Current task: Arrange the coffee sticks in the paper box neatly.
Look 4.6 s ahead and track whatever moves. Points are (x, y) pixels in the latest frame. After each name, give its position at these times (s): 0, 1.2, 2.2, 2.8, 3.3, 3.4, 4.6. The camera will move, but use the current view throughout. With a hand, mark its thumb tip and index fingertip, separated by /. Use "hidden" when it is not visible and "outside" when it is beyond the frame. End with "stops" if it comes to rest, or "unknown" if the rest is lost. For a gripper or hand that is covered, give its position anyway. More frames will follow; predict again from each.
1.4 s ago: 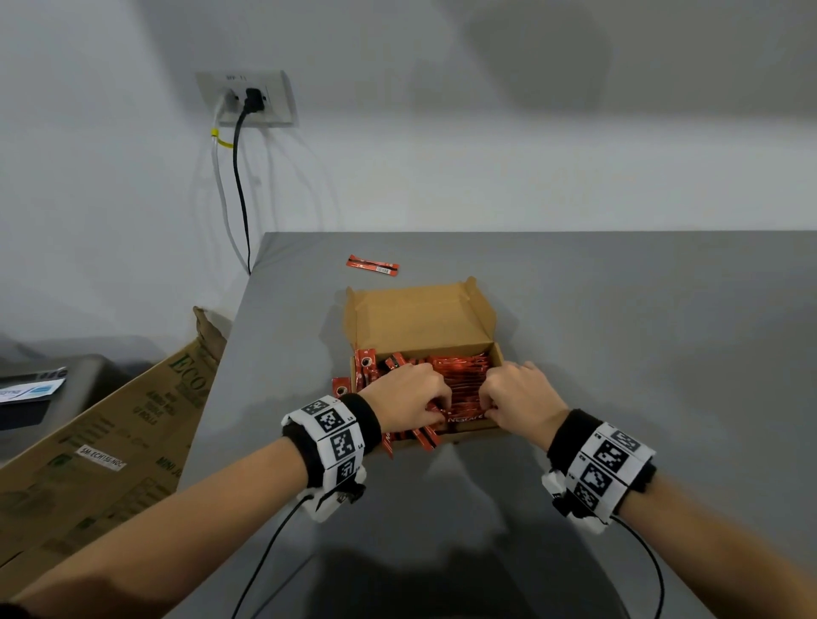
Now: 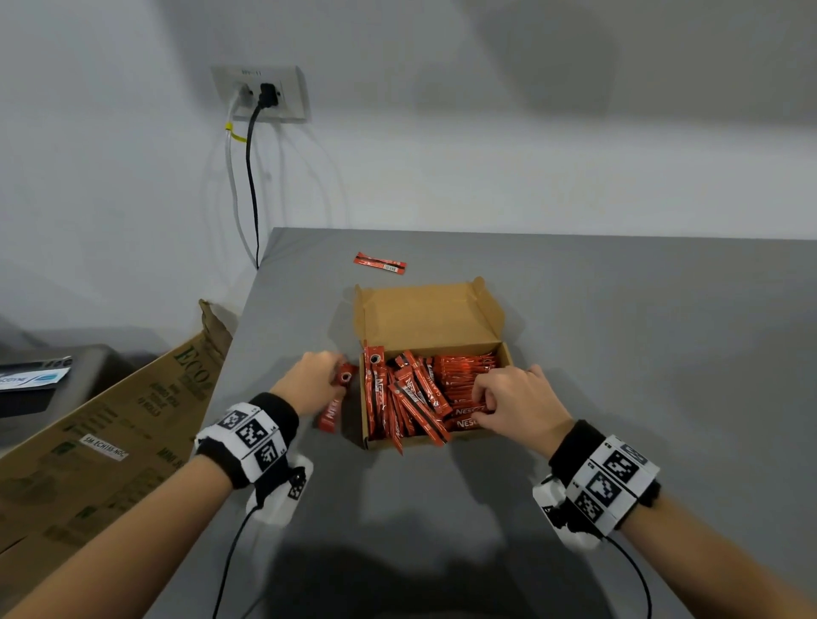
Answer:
red coffee stick: (336, 397) (476, 411) (472, 423) (473, 414) hidden hidden hidden
left hand: (343, 385)/(348, 373) (462, 412)/(453, 395) (474, 421)/(454, 411) (468, 415)/(455, 407) (466, 410)/(461, 406) (473, 416)/(462, 406) (449, 408)/(447, 410)
right hand: (471, 405)/(474, 399) (500, 409)/(495, 405) (477, 412)/(484, 413) (486, 404)/(486, 402) (504, 409)/(499, 407) (508, 405)/(500, 409) (517, 397)/(504, 402)

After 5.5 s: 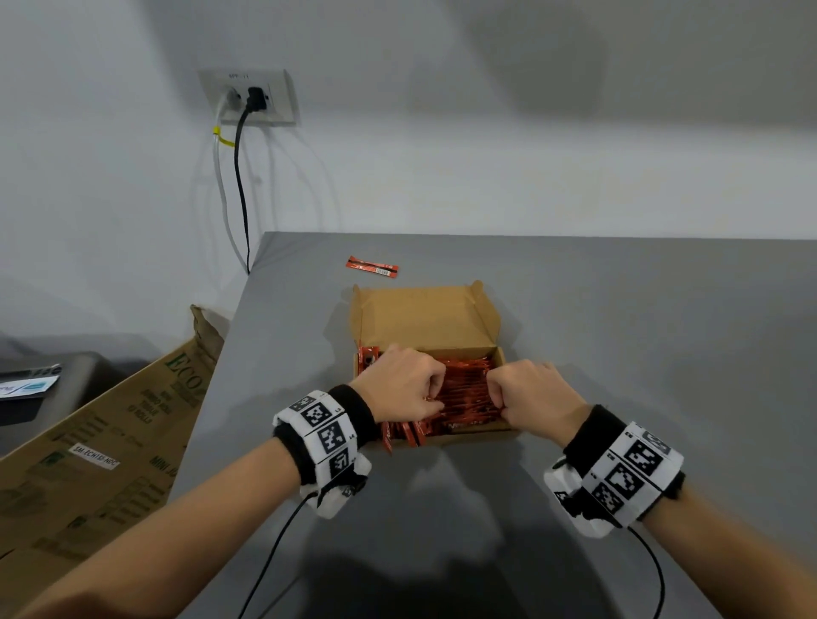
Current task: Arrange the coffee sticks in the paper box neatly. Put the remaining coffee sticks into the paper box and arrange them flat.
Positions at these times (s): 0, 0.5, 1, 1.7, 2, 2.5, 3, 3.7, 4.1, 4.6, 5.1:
red coffee stick: (373, 267) (373, 267) (364, 261) (417, 305) (448, 367) (452, 398) (468, 368) (469, 424) hidden hidden hidden
red coffee stick: hidden hidden hidden hidden hidden hidden hidden hidden hidden (392, 392) (416, 371)
left hand: (446, 401)/(433, 398) (343, 325)/(337, 320) (377, 343)/(369, 321) (375, 346)/(364, 336) (392, 353)/(390, 333) (442, 381)/(445, 377) (449, 380)/(450, 380) (442, 411)/(450, 414) (451, 396)/(444, 394) (365, 369)/(375, 372) (395, 361)/(400, 339)
right hand: (513, 400)/(497, 402) (430, 270)/(436, 271) (373, 272)/(378, 265) (432, 307)/(416, 301) (453, 374)/(448, 372) (453, 397)/(453, 399) (460, 378)/(464, 366) (484, 417)/(478, 418) (482, 423)/(480, 417) (377, 407)/(406, 406) (421, 381)/(416, 373)

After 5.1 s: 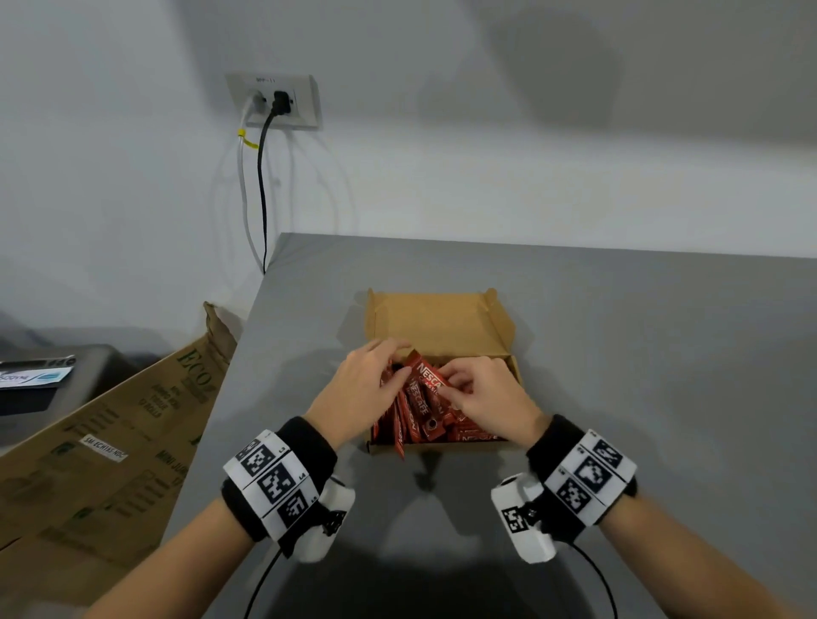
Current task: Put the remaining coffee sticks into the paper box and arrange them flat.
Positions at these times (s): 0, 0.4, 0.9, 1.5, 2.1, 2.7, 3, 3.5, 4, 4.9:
red coffee stick: (430, 376) (455, 386) (480, 432) hidden hidden hidden hidden hidden hidden hidden
red coffee stick: hidden hidden hidden hidden (425, 380) (457, 375) (458, 386) (472, 388) (481, 435) hidden
left hand: (410, 366)/(415, 344) (431, 370)/(438, 358) (458, 422)/(462, 430) (432, 369)/(430, 371) (401, 364)/(402, 370) (434, 363)/(438, 352) (430, 362)/(442, 362) (475, 388)/(479, 378) (470, 426)/(473, 428) (427, 374)/(426, 361)
right hand: (435, 387)/(429, 378) (469, 395)/(453, 382) (500, 430)/(493, 427) (471, 401)/(480, 407) (422, 381)/(432, 384) (473, 381)/(473, 371) (474, 382)/(467, 370) (477, 389)/(478, 378) (494, 433)/(493, 432) (471, 434)/(474, 436)

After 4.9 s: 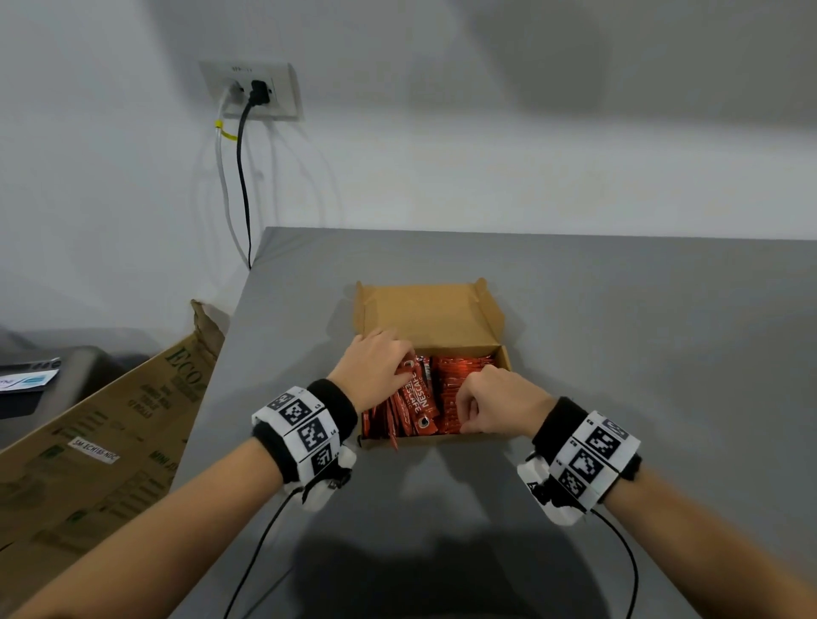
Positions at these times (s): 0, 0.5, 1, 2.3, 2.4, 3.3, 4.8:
red coffee stick: (419, 393) (420, 388) (448, 381) (461, 426) (460, 428) (473, 432) hidden
left hand: (415, 365)/(415, 352) (410, 348)/(417, 351) (451, 345)/(451, 337) (439, 423)/(447, 418) (448, 421)/(452, 421) (460, 421)/(456, 417) (377, 366)/(371, 351)
right hand: (460, 424)/(463, 426) (451, 381)/(447, 369) (434, 380)/(447, 375) (482, 419)/(471, 425) (478, 419)/(472, 428) (491, 428)/(488, 421) (392, 397)/(402, 387)

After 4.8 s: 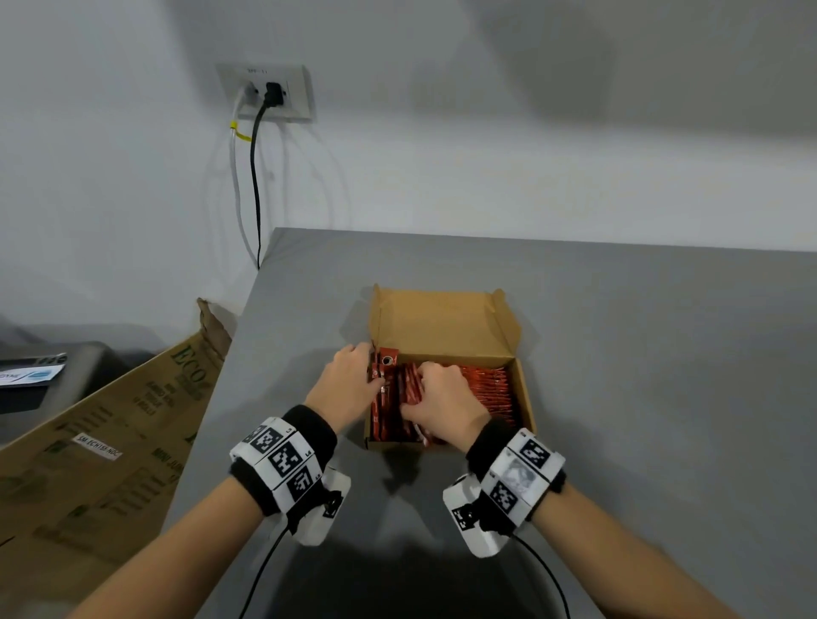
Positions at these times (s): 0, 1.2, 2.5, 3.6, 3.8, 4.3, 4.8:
small bunch of red coffee sticks: (412, 396) (493, 393) (493, 393) hidden hidden hidden hidden
small bunch of red coffee sticks: (384, 393) (405, 388) (461, 397) (461, 397) (461, 397) (461, 397) (447, 396)
handful of red coffee sticks: hidden hidden (401, 403) (421, 399) (417, 412) (404, 396) (418, 375)
left hand: (385, 369)/(379, 354) (388, 370)/(389, 351) (394, 371)/(392, 351) (439, 391)/(406, 371) (433, 402)/(415, 383) (424, 411)/(403, 374) (402, 392)/(397, 364)
right hand: (401, 400)/(411, 391) (390, 409)/(426, 374) (469, 377)/(507, 381) (503, 349)/(498, 350) (499, 369)/(497, 350) (483, 384)/(486, 367) (430, 414)/(442, 376)

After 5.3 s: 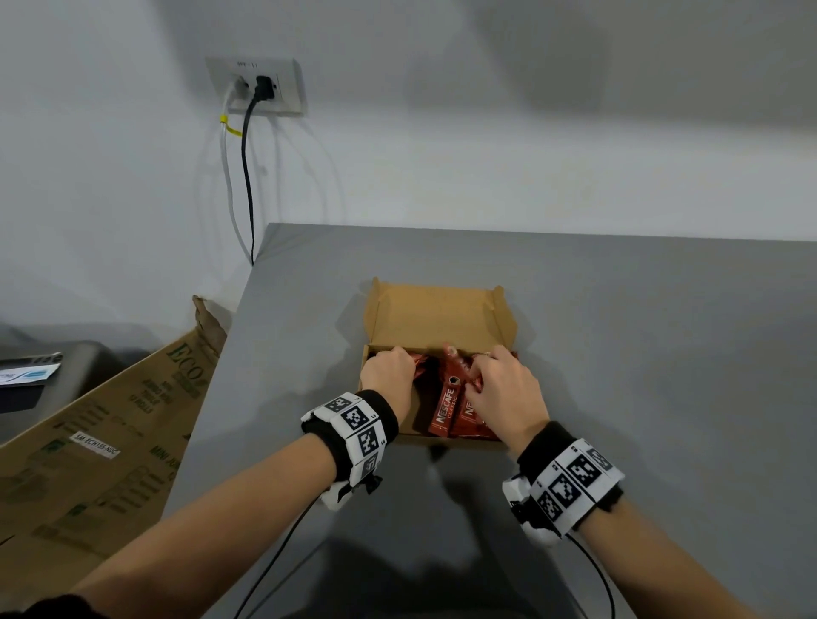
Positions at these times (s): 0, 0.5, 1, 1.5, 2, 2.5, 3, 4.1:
handful of red coffee sticks: (414, 366) (413, 353) (455, 331) (467, 337) (499, 356) (499, 372) (465, 397) (465, 397)
red coffee stick: hidden hidden (288, 402) (288, 402) (288, 402) (288, 402) hidden (400, 335)
left hand: (391, 373)/(396, 362) (401, 368)/(399, 371) (467, 336)/(466, 325) (473, 352)/(460, 345) (511, 365)/(497, 349) (500, 364)/(495, 336) (365, 318)/(369, 314) (396, 318)/(393, 307)
right hand: (470, 379)/(474, 379) (472, 370)/(477, 376) (466, 345)/(460, 314) (500, 357)/(506, 338) (509, 346)/(503, 343) (524, 340)/(516, 339) (507, 364)/(503, 355) (407, 342)/(406, 326)

